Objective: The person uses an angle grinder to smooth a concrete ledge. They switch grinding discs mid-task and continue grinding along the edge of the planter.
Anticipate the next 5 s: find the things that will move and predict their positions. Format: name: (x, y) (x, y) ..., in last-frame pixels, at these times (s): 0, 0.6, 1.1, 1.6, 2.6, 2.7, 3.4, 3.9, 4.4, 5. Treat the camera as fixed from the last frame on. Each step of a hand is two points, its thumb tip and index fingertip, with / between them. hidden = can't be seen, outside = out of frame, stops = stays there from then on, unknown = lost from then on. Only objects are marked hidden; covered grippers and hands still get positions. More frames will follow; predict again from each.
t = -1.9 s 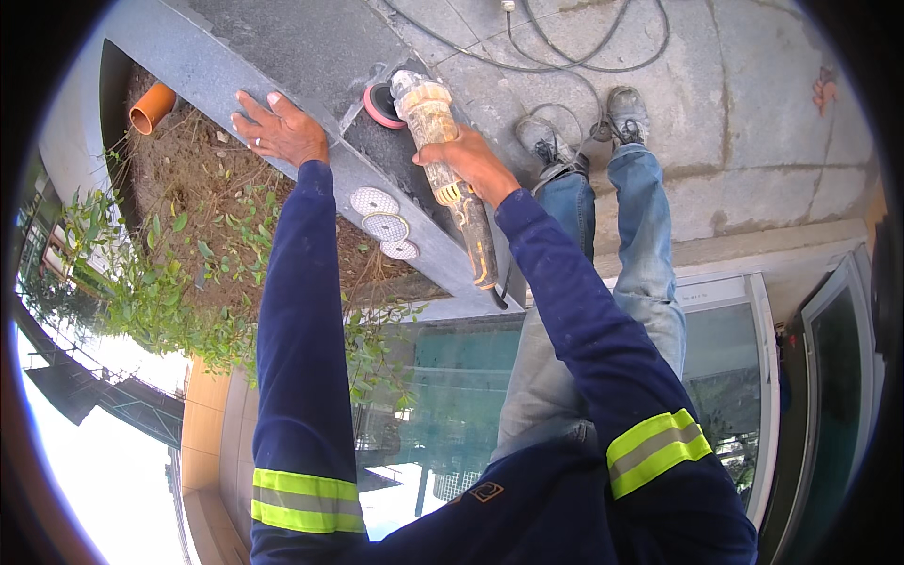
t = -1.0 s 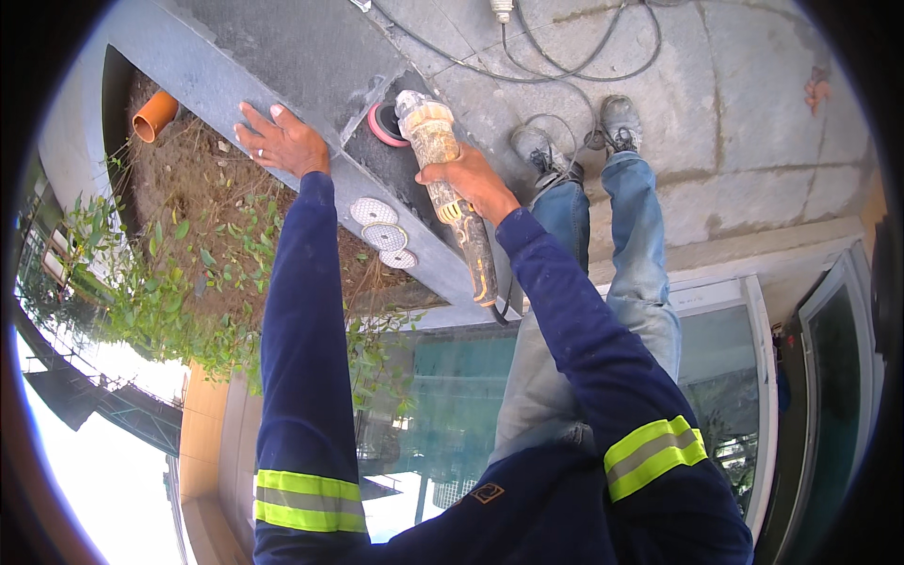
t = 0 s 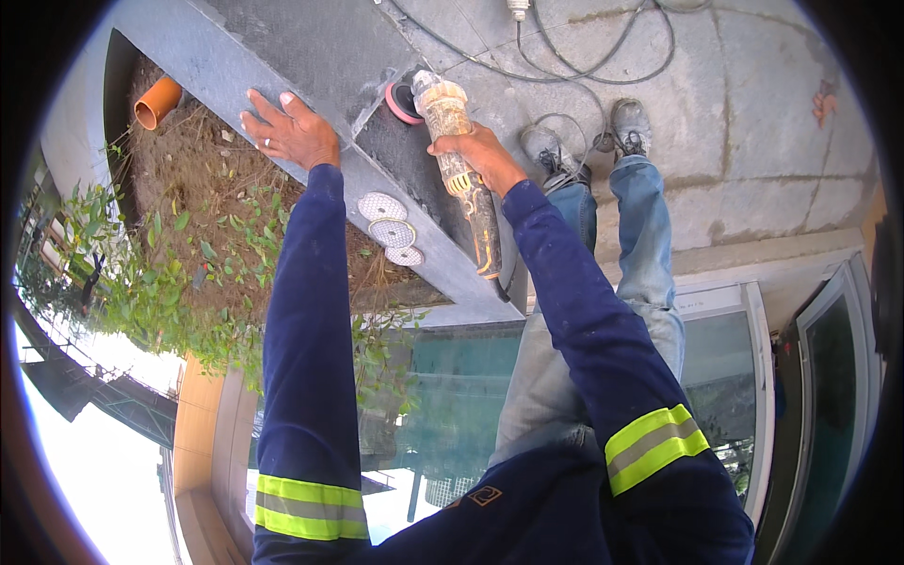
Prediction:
dusty orange angle grinder: (456, 161) (458, 163) (458, 159) (460, 166) (457, 171) (461, 162) (451, 149) (453, 148) (452, 152) (477, 194)
right hand: (433, 152)/(442, 139) (437, 150)/(445, 140) (436, 147)/(444, 139) (439, 155)/(446, 142) (439, 161)/(443, 152) (443, 149)/(448, 141) (433, 137)/(437, 134) (435, 135)/(440, 134) (435, 137)/(439, 136) (462, 183)/(464, 176)

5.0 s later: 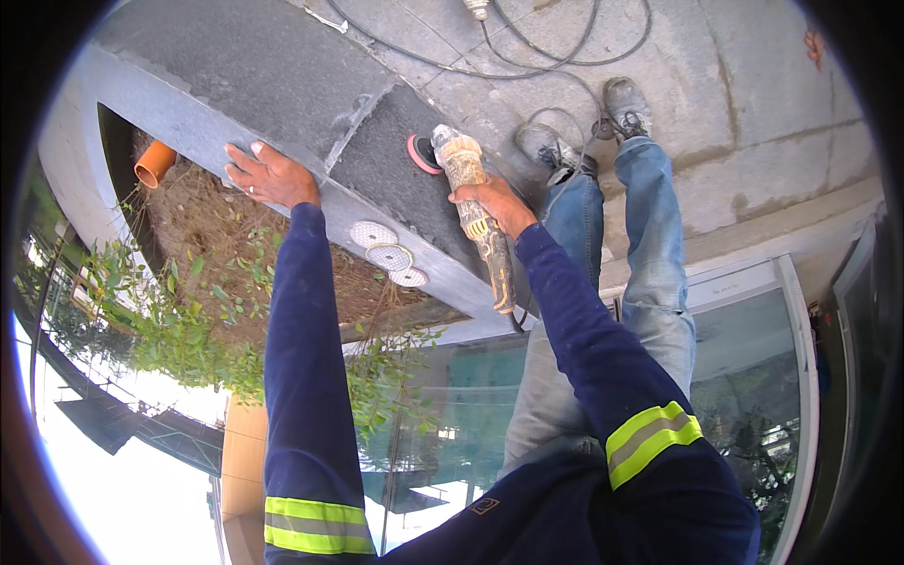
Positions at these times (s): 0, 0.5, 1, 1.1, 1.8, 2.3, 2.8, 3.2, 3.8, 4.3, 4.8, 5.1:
dusty orange angle grinder: (472, 205) (458, 175) (454, 153) (456, 162) (448, 148) (450, 144) (446, 138) (447, 141) (448, 137) (441, 179) (447, 164) (448, 148)
right hand: (452, 197)/(458, 189) (436, 167)/(442, 163) (429, 143)/(437, 143) (431, 148)/(439, 147) (425, 135)/(432, 135) (428, 132)/(436, 131) (424, 126)/(432, 128) (424, 128)/(432, 129) (426, 125)/(433, 127) (422, 175)/(434, 157) (429, 158)/(441, 141) (428, 143)/(443, 127)

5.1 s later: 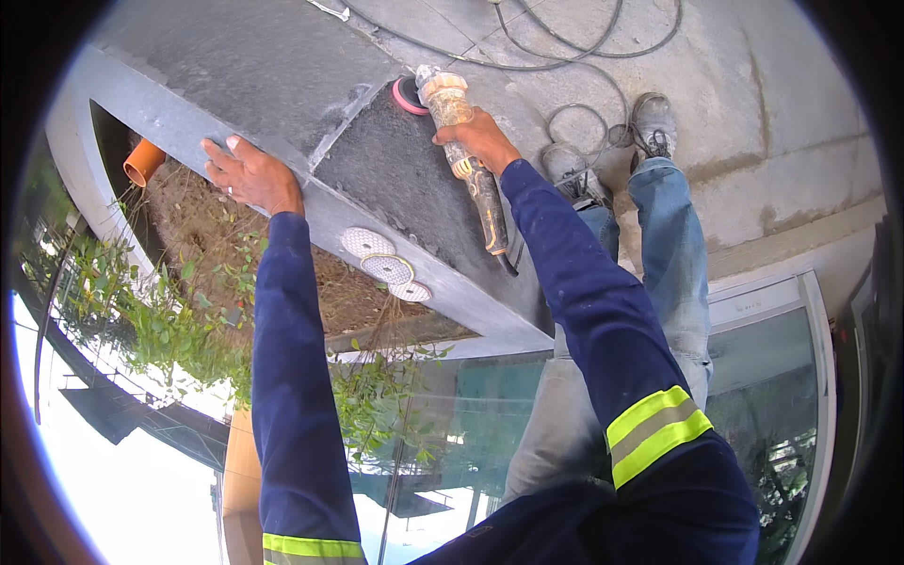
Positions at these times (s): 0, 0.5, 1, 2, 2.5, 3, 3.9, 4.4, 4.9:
dusty orange angle grinder: (458, 147) (453, 143) (455, 147) (476, 203) (476, 219) (525, 250) (490, 248) (498, 253) (498, 229)
right hand: (435, 140)/(453, 124) (430, 135)/(451, 118) (434, 138)/(448, 126) (458, 195)/(467, 180) (454, 226)/(464, 200) (509, 242)/(513, 242) (469, 241)/(480, 217) (478, 246)/(484, 224) (478, 219)/(482, 207)

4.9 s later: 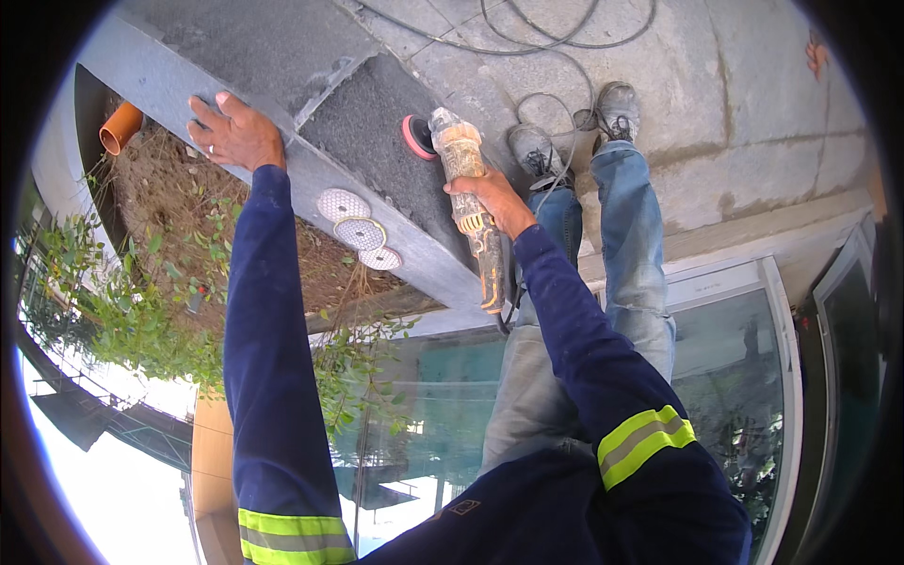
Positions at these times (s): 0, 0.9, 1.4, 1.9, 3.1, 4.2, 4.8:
dusty orange angle grinder: (468, 198) (443, 143) (450, 201) (492, 232) (495, 271) (521, 354) (515, 383)
right hand: (449, 187)/(452, 177) (418, 129)/(427, 125) (429, 199)/(438, 175) (478, 223)/(479, 213) (474, 264)/(477, 255) (498, 354)/(495, 328) (508, 399)/(481, 361)

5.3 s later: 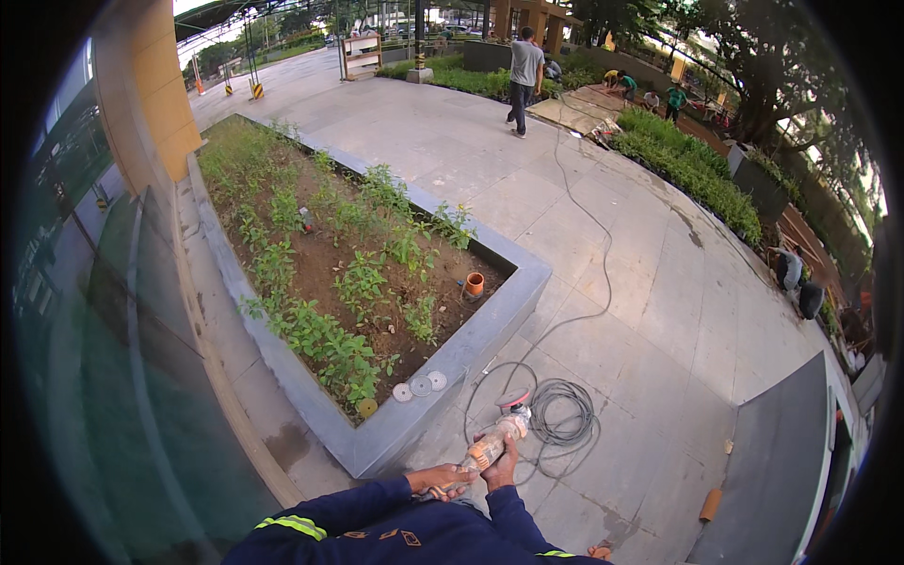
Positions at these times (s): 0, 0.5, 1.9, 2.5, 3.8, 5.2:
dusty orange angle grinder: (489, 446) (492, 454) (561, 525) (577, 518) (555, 510) (540, 539)
left hand: (476, 478)/(468, 483) (472, 500)/(467, 495) (322, 506)/(321, 511) (377, 546)/(377, 549) (397, 505)/(393, 508) (393, 483)/(384, 487)
right hand: (508, 434)/(494, 429) (513, 441)/(498, 437) (585, 516)/(591, 508) (598, 503)/(601, 494) (543, 510)/(553, 490) (543, 532)/(555, 523)

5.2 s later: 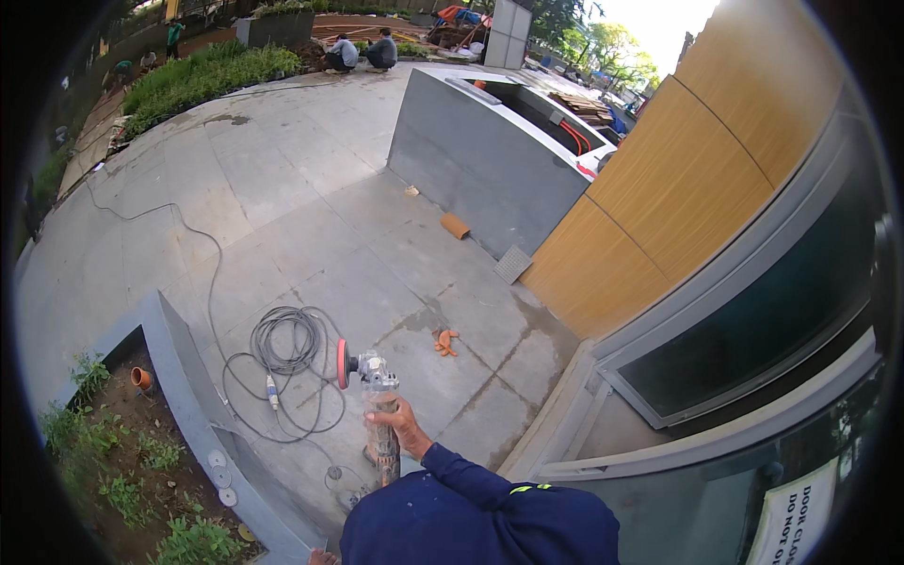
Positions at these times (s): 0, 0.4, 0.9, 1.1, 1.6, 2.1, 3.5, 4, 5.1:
dusty orange angle grinder: (380, 417) (375, 400) (364, 401) (361, 400) (353, 401) (340, 407) (355, 373) (361, 396) (338, 406)
left hand: (324, 527)/(331, 534) (325, 541)/(333, 546) (339, 551)/(346, 552) (337, 546)/(346, 547) (305, 507)/(303, 504) (286, 470)/(271, 454) (371, 391)/(328, 377) (345, 382)/(319, 382) (289, 405)/(285, 408)
right hand: (370, 415)/(368, 397) (365, 403)/(360, 386) (357, 400)/(350, 385) (354, 399)/(346, 384) (345, 402)/(333, 385) (348, 413)/(326, 408) (368, 384)/(334, 382) (370, 386)/(336, 381) (345, 408)/(322, 408)

